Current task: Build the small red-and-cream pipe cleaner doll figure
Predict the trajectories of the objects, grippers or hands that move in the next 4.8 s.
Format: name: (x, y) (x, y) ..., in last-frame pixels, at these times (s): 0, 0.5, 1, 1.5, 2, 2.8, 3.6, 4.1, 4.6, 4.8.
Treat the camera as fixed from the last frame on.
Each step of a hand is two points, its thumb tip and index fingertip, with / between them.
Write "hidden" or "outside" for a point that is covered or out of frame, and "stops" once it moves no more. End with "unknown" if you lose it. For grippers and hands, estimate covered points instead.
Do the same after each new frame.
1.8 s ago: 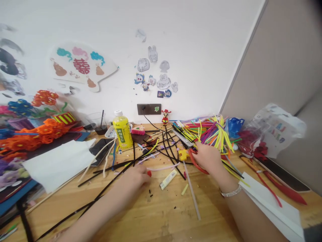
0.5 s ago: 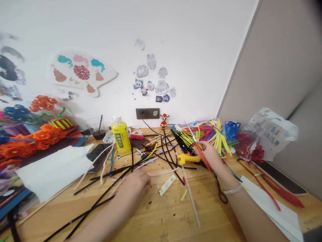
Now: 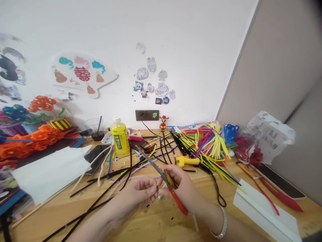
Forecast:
red-handled scissors: (168, 183) (167, 183) (170, 181) (164, 182) (164, 183) (181, 162) (214, 148) hidden hidden hidden
red-and-cream pipe cleaner doll: hidden hidden hidden (142, 184) (142, 184) hidden (142, 182) (141, 171) (141, 167) (140, 168)
left hand: (160, 186)/(158, 193) (162, 188)/(161, 197) (155, 178)/(152, 188) (141, 173)/(145, 175) (139, 174)/(145, 174) (148, 179)/(148, 187) (141, 183)/(140, 184) (143, 175)/(141, 175) (145, 170)/(143, 168) (144, 168)/(143, 168)
right hand: (157, 195)/(160, 173) (157, 196)/(160, 175) (160, 189)/(162, 170) (160, 196)/(160, 176) (159, 195)/(161, 175) (177, 161)/(178, 156) (213, 151)/(215, 149) (189, 157)/(187, 155) (151, 204)/(150, 202) (149, 204)/(149, 202)

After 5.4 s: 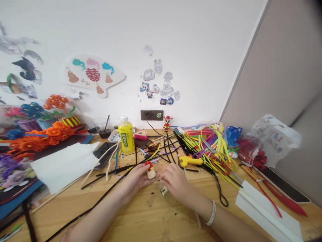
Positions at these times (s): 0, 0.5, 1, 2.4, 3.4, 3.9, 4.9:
red-and-cream pipe cleaner doll: (150, 169) (156, 180) (157, 181) (158, 182) (152, 185) (145, 173) (152, 170)
yellow hot glue gun: (187, 161) (187, 161) (187, 161) (187, 161) (187, 161) (187, 161) (184, 155)
left hand: (151, 166)/(151, 168) (161, 173)/(159, 176) (162, 174)/(160, 177) (163, 175)/(160, 178) (161, 175)/(157, 179) (150, 166)/(147, 167) (155, 166)/(153, 165)

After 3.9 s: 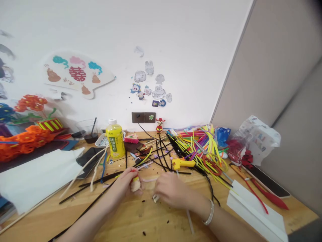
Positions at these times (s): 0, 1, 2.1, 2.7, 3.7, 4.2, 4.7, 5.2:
red-and-cream pipe cleaner doll: (135, 180) (143, 176) (144, 177) (143, 177) (142, 177) (142, 177) (143, 178) (144, 182)
yellow hot glue gun: (180, 163) (176, 159) (172, 166) (172, 167) (183, 167) stops
tiny black pipe cleaner piece: (144, 233) (144, 233) (144, 233) (144, 233) (144, 233) (144, 233) (144, 234) (146, 226)
left hand: (141, 172)/(137, 173) (146, 172)/(144, 171) (146, 172)/(144, 172) (147, 174)/(145, 172) (145, 172)/(144, 172) (144, 172)/(144, 173) (145, 174)/(145, 173) (146, 176)/(146, 176)

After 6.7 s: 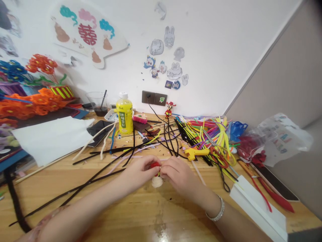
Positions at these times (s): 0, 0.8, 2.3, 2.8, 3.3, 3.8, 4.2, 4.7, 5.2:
red-and-cream pipe cleaner doll: (156, 175) (156, 170) hidden hidden hidden (151, 152) (151, 147) stops
yellow hot glue gun: (193, 154) (193, 154) (177, 147) (173, 149) (174, 149) (188, 148) (190, 158) stops
left hand: (162, 169)/(162, 170) (161, 165)/(162, 166) (178, 180)/(167, 189) (172, 179)/(162, 188) (169, 169)/(163, 171) (153, 155)/(157, 144) (155, 148)/(154, 138) stops
right hand: (161, 173)/(161, 177) (170, 164)/(167, 165) (181, 153)/(181, 147) (178, 157)/(175, 148) (177, 156)/(176, 150) (181, 151)/(178, 151) (184, 165)/(176, 164) (185, 165)/(178, 167) (183, 164)/(175, 162)

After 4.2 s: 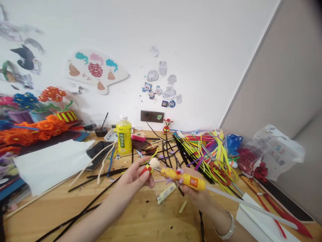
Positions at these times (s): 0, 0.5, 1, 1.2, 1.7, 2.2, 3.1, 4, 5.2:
red-and-cream pipe cleaner doll: (150, 168) (150, 169) (151, 169) (150, 170) (142, 161) (144, 168) (145, 169) (156, 176) (156, 175)
yellow hot glue gun: (186, 179) (185, 180) (186, 180) (185, 180) (179, 176) (189, 170) (195, 171) stops
tiny black pipe cleaner piece: (147, 201) (147, 201) (147, 201) (147, 201) (147, 201) (147, 201) (160, 180) (168, 177) (166, 177)
left hand: (153, 170)/(152, 158) (153, 170)/(152, 159) (153, 170)/(153, 159) (152, 169)/(152, 159) (143, 160)/(143, 157) (146, 160)/(145, 161) (148, 164)/(146, 165) (157, 177)/(157, 164) (156, 175)/(153, 158)
right hand: (182, 186)/(175, 185) (182, 186)/(177, 188) (181, 185)/(174, 182) (180, 185)/(176, 185) (180, 174)/(183, 175) (190, 169)/(185, 166) (164, 179)/(162, 182) (167, 174)/(168, 175) (168, 175)/(166, 176)

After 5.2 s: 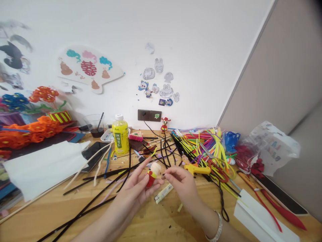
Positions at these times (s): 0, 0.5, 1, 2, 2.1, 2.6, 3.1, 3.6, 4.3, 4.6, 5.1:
red-and-cream pipe cleaner doll: (153, 175) (156, 183) (157, 183) (157, 185) (157, 185) (158, 181) (152, 177) stops
left hand: (153, 175)/(150, 158) (158, 188)/(159, 169) (161, 191)/(158, 170) (162, 194)/(159, 171) (162, 194)/(160, 172) (160, 188)/(159, 170) (152, 176)/(152, 166) (149, 181)/(154, 167) stops
right hand: (165, 175)/(164, 176) (167, 177)/(166, 179) (165, 181)/(163, 185) (165, 183)/(163, 186) (165, 183)/(162, 186) (170, 178)/(166, 179) (157, 185)/(159, 179) (158, 186)/(159, 180) (161, 185)/(154, 180) stops

